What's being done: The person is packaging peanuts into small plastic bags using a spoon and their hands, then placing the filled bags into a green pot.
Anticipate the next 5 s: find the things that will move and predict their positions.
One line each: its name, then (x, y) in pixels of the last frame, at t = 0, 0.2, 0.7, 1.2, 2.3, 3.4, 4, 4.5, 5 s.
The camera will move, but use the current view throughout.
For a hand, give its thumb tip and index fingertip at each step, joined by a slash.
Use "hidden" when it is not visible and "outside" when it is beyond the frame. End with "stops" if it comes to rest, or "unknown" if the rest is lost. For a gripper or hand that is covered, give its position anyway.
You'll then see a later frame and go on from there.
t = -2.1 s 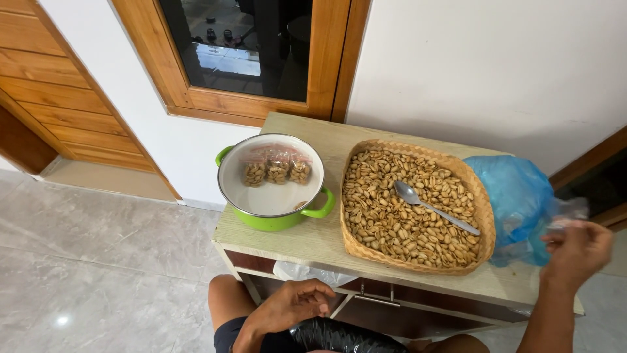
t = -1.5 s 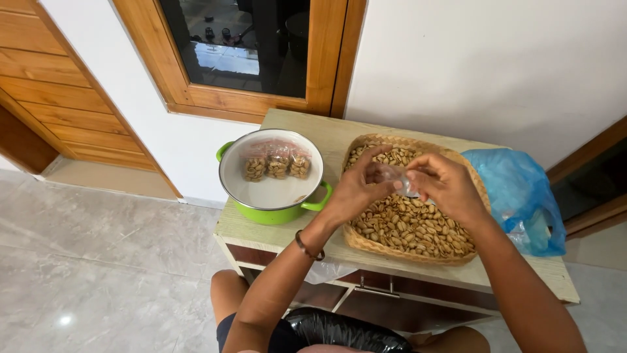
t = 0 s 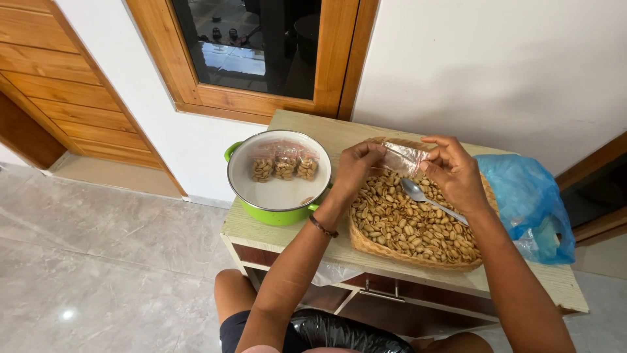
small clear plastic zip bag: (403, 159) (402, 160) (400, 159) (395, 161) (393, 154) (394, 163) (390, 164) (388, 161) (386, 160)
left hand: (384, 150)/(387, 152) (381, 149)/(383, 147) (404, 167)/(403, 167) (393, 161)/(394, 167) (398, 166)/(396, 143) (404, 172)/(402, 142) (401, 173)/(401, 144) (400, 169)/(394, 140) (400, 168)/(391, 137)
right hand: (424, 165)/(425, 140) (422, 164)/(423, 135) (405, 156)/(396, 141) (401, 158)/(397, 146) (403, 159)/(401, 152) (409, 154)/(398, 156) (404, 155)/(396, 157) (422, 153)/(414, 152) (465, 213)/(472, 221)

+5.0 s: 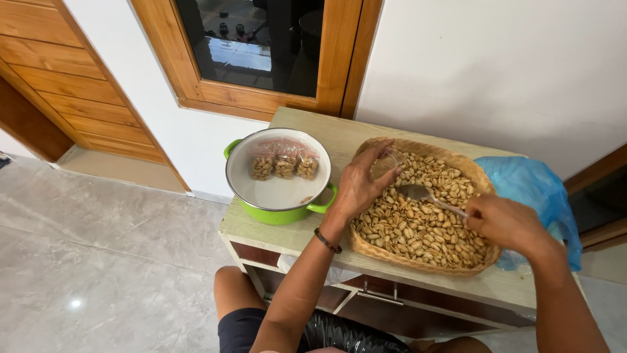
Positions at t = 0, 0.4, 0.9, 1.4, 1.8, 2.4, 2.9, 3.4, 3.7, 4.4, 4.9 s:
metal spoon: (437, 202) (451, 181) (440, 164) (440, 162) (444, 142) (431, 140) (422, 163) (449, 153) (448, 140) (430, 177) (412, 188)
left hand: (400, 173)/(391, 140) (399, 174)/(391, 140) (398, 173)/(391, 140) (398, 172)/(391, 140) (397, 174)/(390, 142) (394, 175)/(387, 143) (397, 172)/(388, 142) (394, 173)/(388, 143) (396, 175)/(390, 145) (392, 174)/(387, 144) (380, 171)/(388, 141)
right hand: (467, 219)/(474, 228) (494, 164)/(491, 159) (468, 143)/(460, 150) (479, 140)/(468, 148) (488, 112)/(477, 123) (480, 118)/(470, 123) (451, 141)/(439, 146) (489, 130)/(478, 138) (487, 109)/(475, 120) (465, 172)/(460, 169) (387, 173)/(383, 166)

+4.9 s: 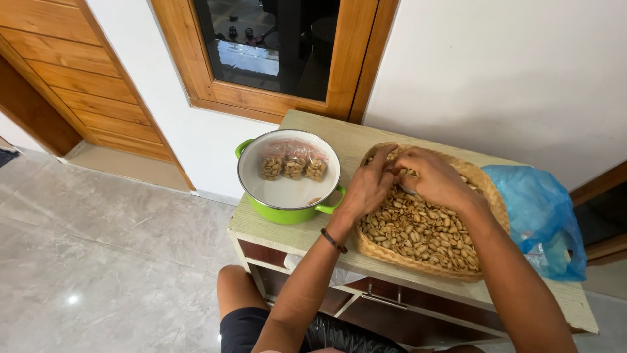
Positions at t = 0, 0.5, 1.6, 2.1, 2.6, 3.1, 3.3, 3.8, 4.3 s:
small clear plastic zip bag: (395, 170) (400, 168) (403, 176) (402, 181) (401, 182) (403, 178) (403, 180) (403, 180) (395, 172)
left hand: (388, 175)/(397, 145) (391, 172)/(393, 142) (403, 169)/(404, 162) (403, 171)/(402, 169) (400, 174)/(400, 173) (408, 180)/(406, 164) (406, 174)/(405, 162) (397, 169)/(401, 171) (395, 167)/(393, 162)
right hand: (395, 177)/(391, 170) (411, 162)/(411, 157) (405, 175)/(407, 151) (407, 170)/(406, 168) (406, 173)/(405, 175) (411, 169)/(409, 165) (409, 173)/(408, 163) (411, 170)/(409, 168) (411, 171)/(409, 160)

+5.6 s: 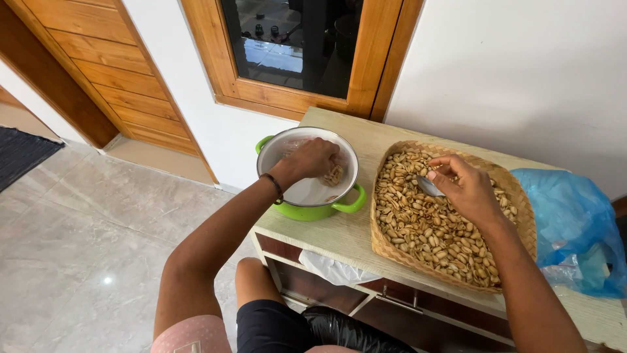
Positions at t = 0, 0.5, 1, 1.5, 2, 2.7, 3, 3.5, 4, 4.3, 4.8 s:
small clear plastic zip bag: hidden hidden hidden hidden hidden hidden hidden hidden (595, 239) (618, 227) (445, 192)
left hand: (331, 164)/(332, 164) (322, 154)/(328, 152) (328, 161)/(330, 161) (330, 163)/(331, 161) (325, 179)/(327, 178) (334, 192)/(346, 183) (328, 189)/(339, 183) (330, 182)/(338, 175) (320, 158)/(327, 152) (356, 187)/(365, 176) (431, 198)/(431, 174)
right hand: (435, 173)/(433, 162) (436, 174)/(433, 163) (433, 177)/(432, 167) (432, 180)/(428, 172) (436, 177)/(433, 168) (516, 173)/(516, 163) (607, 253)/(590, 243) (553, 242)/(557, 230) (596, 241)/(604, 227) outside (470, 185)/(471, 171)

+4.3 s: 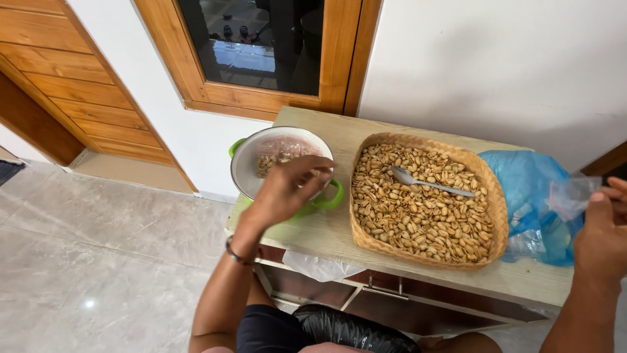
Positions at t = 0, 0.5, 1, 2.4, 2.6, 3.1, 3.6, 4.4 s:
small clear plastic zip bag: (573, 194) (416, 175) (420, 175) (391, 161) (389, 166) (392, 175) stops
left hand: (328, 177)/(336, 166) (402, 183)/(401, 159) (396, 174)/(399, 166) (395, 165)/(394, 146) (394, 163)/(394, 146) (391, 165)/(394, 149) (395, 167)/(394, 150) (393, 172)/(396, 155)
right hand: (595, 194)/(606, 180) (438, 166)/(437, 152) (453, 169)/(453, 163) (405, 176)/(401, 162) (400, 172)/(397, 162) (398, 170)/(393, 170) (397, 171)/(393, 173) (408, 174)/(400, 175)

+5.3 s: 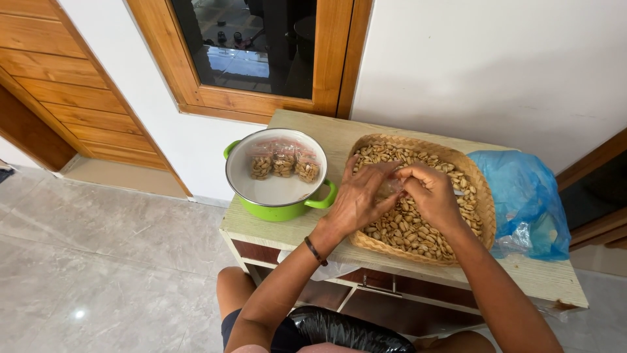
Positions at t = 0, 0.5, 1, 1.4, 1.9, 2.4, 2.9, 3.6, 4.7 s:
metal spoon: (457, 192) (457, 192) (457, 192) (457, 192) (457, 192) (457, 192) (457, 192) (419, 183) (412, 167)
small clear plastic zip bag: (390, 186) (384, 182) (385, 184) (382, 189) (380, 198) (386, 194) (383, 193) (373, 180) (373, 177)
left hand: (398, 195)/(398, 164) (395, 197)/(392, 160) (396, 197)/(393, 164) (394, 198)/(396, 172) (390, 208)/(399, 172) (395, 215)/(394, 182) (401, 210)/(395, 180) (389, 191)/(376, 165) (389, 191)/(372, 161)
right hand: (409, 175)/(395, 177) (400, 173)/(395, 183) (401, 189)/(399, 177) (395, 189)/(389, 188) (389, 197)/(379, 194) (399, 189)/(391, 190) (399, 187)/(391, 188) (439, 191)/(441, 190) (435, 151)/(426, 157)

